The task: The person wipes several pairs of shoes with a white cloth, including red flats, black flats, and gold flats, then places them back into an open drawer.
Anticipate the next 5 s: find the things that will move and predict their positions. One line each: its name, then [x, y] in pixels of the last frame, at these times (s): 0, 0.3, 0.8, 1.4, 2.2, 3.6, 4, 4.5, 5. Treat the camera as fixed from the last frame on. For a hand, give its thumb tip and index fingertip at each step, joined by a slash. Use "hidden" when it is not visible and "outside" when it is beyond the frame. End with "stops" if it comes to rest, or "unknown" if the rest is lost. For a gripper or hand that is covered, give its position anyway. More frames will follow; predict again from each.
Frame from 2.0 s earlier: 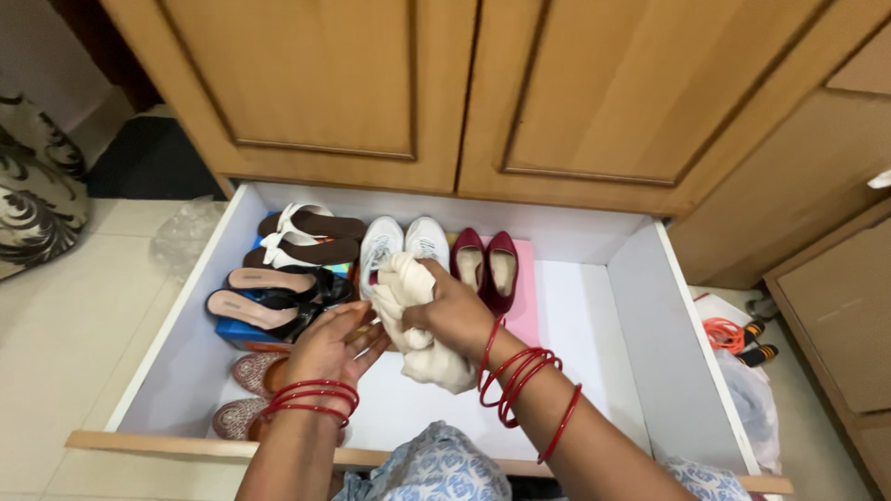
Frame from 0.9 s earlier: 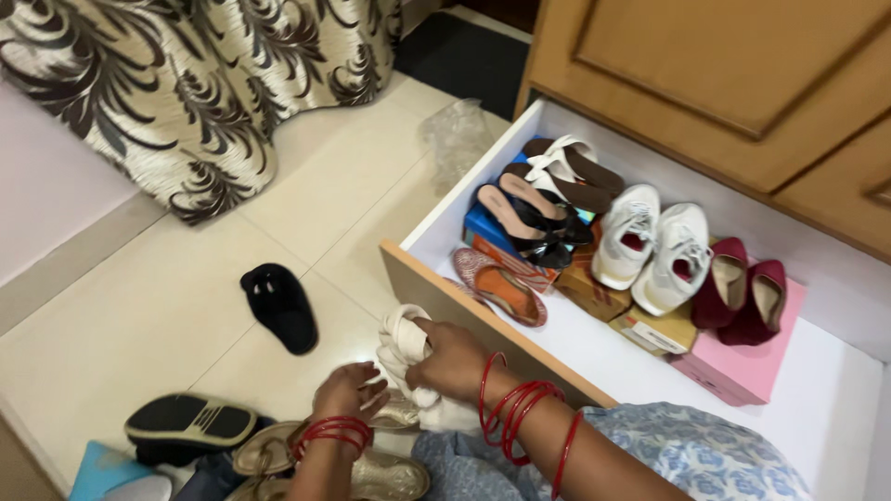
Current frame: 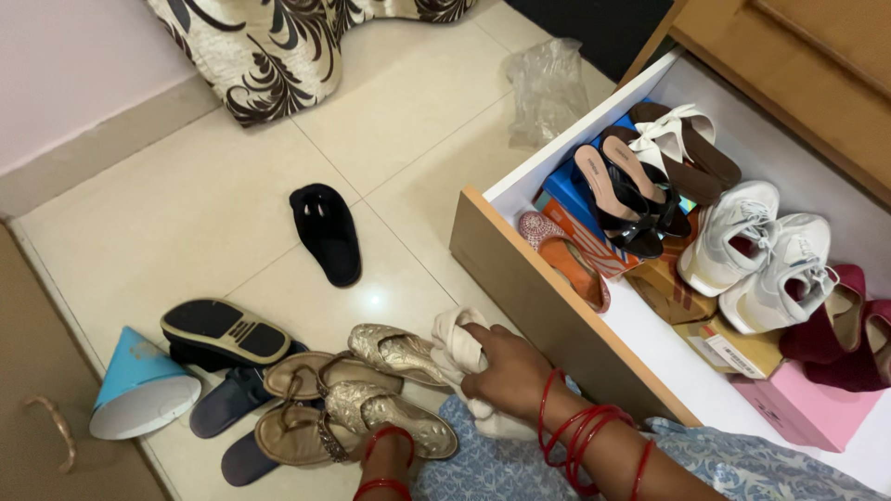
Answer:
white cloth: [461, 356] [456, 361] [463, 340] [656, 281] [719, 278] outside outside outside outside
gold embroidered flat shoe: [390, 416] [389, 421] [388, 355] [457, 260] [506, 228] [470, 212] [504, 244] [534, 273] [516, 291]
left hand: [401, 411]/[401, 418] [395, 413]/[395, 421] [379, 370]/[364, 375] [488, 338]/[442, 272] [590, 318]/[618, 223] [464, 245]/[606, 231] [634, 380]/[583, 229] [632, 434]/[616, 251] [622, 423]/[586, 270]
right hand: [469, 389]/[467, 328] [466, 395]/[459, 336] [471, 375]/[470, 310] [625, 327]/[679, 231] [665, 436]/[702, 305] outside outside outside outside

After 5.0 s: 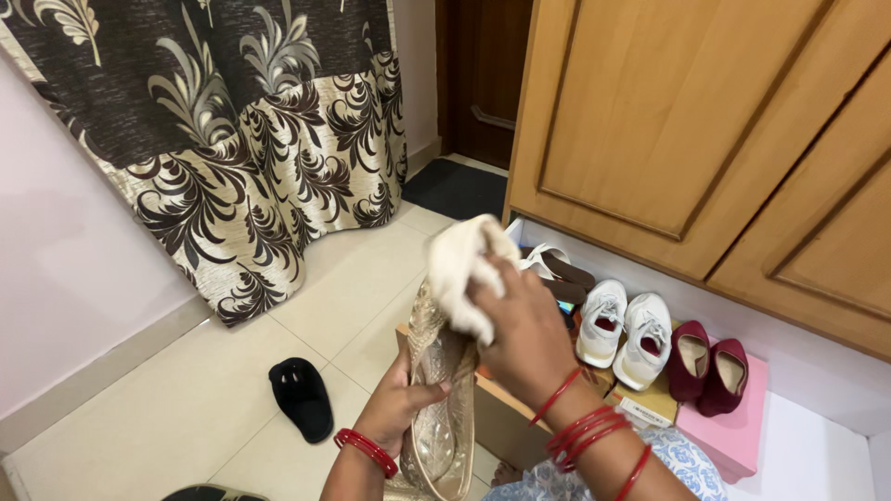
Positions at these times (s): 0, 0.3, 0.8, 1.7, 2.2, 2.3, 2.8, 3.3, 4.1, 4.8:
white cloth: [464, 271] [475, 267] [495, 374] [463, 333] [457, 342] [492, 333] [481, 352] [489, 384] [499, 345] [563, 281]
gold embroidered flat shoe: [440, 387] [434, 376] [399, 355] [399, 319] [384, 318] [400, 330] [408, 344] [428, 344] [455, 376] [490, 381]
left hand: [444, 389]/[427, 333] [427, 357]/[436, 336] [385, 330]/[420, 332] [368, 304]/[400, 284] [395, 308]/[398, 305] [388, 312]/[392, 312] [389, 328]/[414, 318] [423, 334]/[454, 324] [459, 356]/[484, 354] [492, 390]/[483, 331]
right hand: [480, 331]/[466, 294] [484, 318]/[477, 276] [496, 402]/[484, 358] [479, 399]/[461, 346] [473, 406]/[458, 365] [496, 392]/[493, 347] [482, 411]/[479, 371] [501, 441]/[488, 390] [515, 403]/[505, 353] [559, 338]/[564, 290]

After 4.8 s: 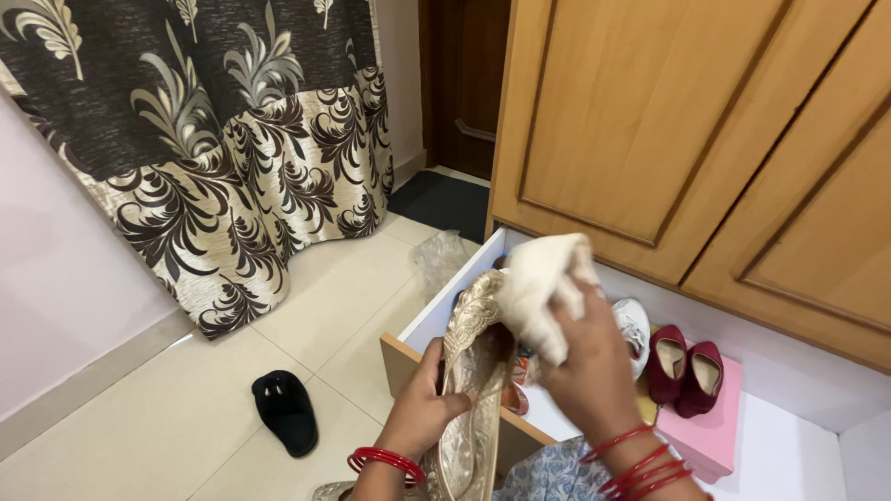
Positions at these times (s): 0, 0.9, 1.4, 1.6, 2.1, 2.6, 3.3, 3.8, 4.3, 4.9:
white cloth: [540, 289] [517, 285] [566, 370] [599, 385] [681, 359] [659, 411] [647, 487] [641, 483] [622, 448] [530, 338]
gold embroidered flat shoe: [472, 390] [469, 399] [473, 311] [502, 295] [591, 311] [578, 389] [578, 476] [576, 487] [565, 473] [564, 411]
left hand: [473, 398]/[464, 340] [475, 397]/[466, 338] [482, 319]/[448, 294] [513, 303]/[468, 286] [580, 320]/[560, 315] [538, 383]/[538, 377] [535, 414]/[530, 417] [542, 415]/[535, 420] [549, 405]/[540, 414] [497, 321]/[534, 321]
right hand: [538, 345]/[541, 299] [526, 344]/[521, 301] [531, 364]/[557, 383] [571, 357]/[585, 376] [670, 352]/[685, 362] [645, 404]/[664, 398] [635, 481]/[641, 471] [629, 492]/[634, 475] [610, 451]/[618, 442] [536, 363]/[529, 339]

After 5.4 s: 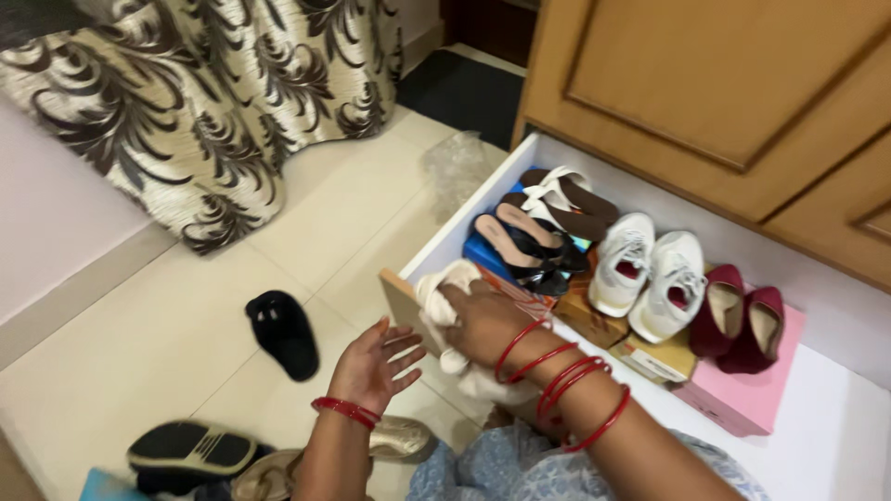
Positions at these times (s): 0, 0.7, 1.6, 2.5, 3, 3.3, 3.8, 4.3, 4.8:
white cloth: [448, 317] [383, 395] [388, 370] [390, 330] [391, 345] [456, 363] [436, 393] [558, 328] [606, 279]
gold embroidered flat shoe: [390, 440] [390, 440] [363, 442] [349, 348] [339, 344] [384, 336] [406, 352] [426, 377] [445, 379]
left hand: [382, 318]/[410, 330] [388, 442]/[396, 453] [397, 459]/[401, 461] [349, 371]/[362, 364] [370, 356]/[385, 341] [359, 374]/[389, 345] [385, 397]/[401, 357] [391, 417]/[413, 381] [395, 418]/[414, 379]
right hand: [446, 334]/[443, 287] [390, 421]/[382, 387] [399, 410]/[386, 379] [403, 370]/[393, 329] [394, 419]/[384, 362] [451, 373]/[443, 331] [448, 473]/[443, 406] [560, 360]/[571, 309] [588, 322]/[609, 266]

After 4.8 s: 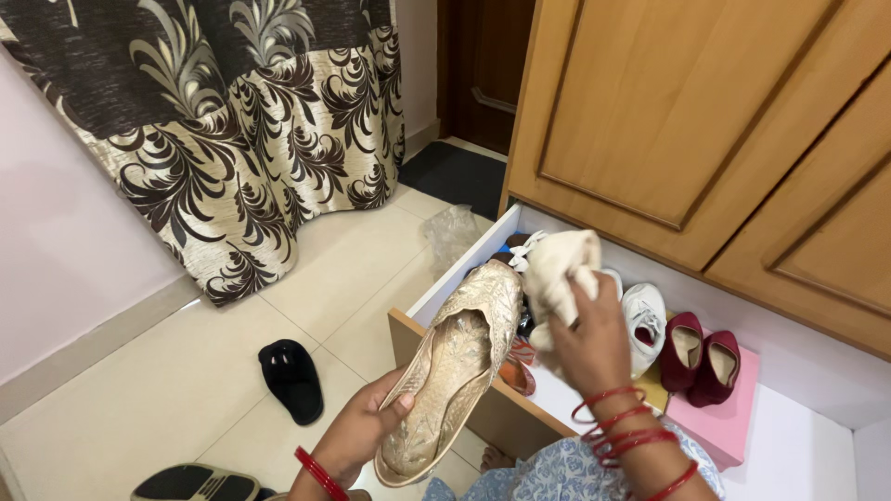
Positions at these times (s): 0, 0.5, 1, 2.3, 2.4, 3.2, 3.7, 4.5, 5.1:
white cloth: [560, 281] [486, 292] [510, 289] [530, 390] [558, 347] [549, 364] [543, 343] [470, 321] [482, 336]
gold embroidered flat shoe: [451, 370] [449, 384] [460, 380] [465, 361] [448, 340] [420, 331] [424, 345] [469, 415] [455, 380]
left hand: [414, 392]/[427, 370] [414, 394]/[434, 349] [430, 378]/[440, 342] [445, 341]/[448, 309] [443, 328]/[416, 309] [390, 318]/[373, 312] [375, 328]/[401, 315] [436, 340]/[473, 334] [420, 324]/[476, 330]
right hand: [550, 312]/[561, 272] [495, 347]/[482, 307] [514, 355]/[510, 308] [512, 363]/[517, 366] [546, 327]/[548, 325] [547, 363]/[554, 337] [536, 372]/[546, 333] [483, 388]/[472, 347] [491, 370]/[486, 331]

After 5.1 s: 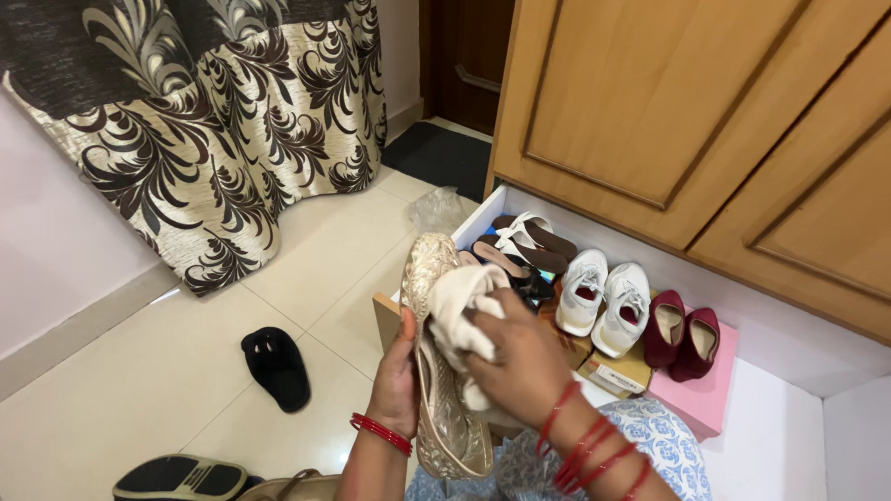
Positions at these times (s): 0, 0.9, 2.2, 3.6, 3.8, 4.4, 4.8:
white cloth: [465, 317] [447, 327] [474, 338] [499, 403] [554, 369] [637, 371] [647, 407]
gold embroidered flat shoe: [439, 362] [425, 339] [405, 345] [400, 295] [457, 273] [558, 317] [585, 368]
left hand: [402, 306]/[460, 312] [388, 292]/[441, 285] [377, 293]/[431, 300] [355, 280]/[384, 261] [429, 262]/[435, 245] [539, 318]/[531, 314] [548, 367]/[548, 367]
right hand: [474, 351]/[470, 312] [454, 374]/[445, 285] [440, 396]/[423, 372] [472, 347]/[466, 357] [538, 320]/[529, 331] [626, 333]/[641, 333] [638, 378]/[659, 380]

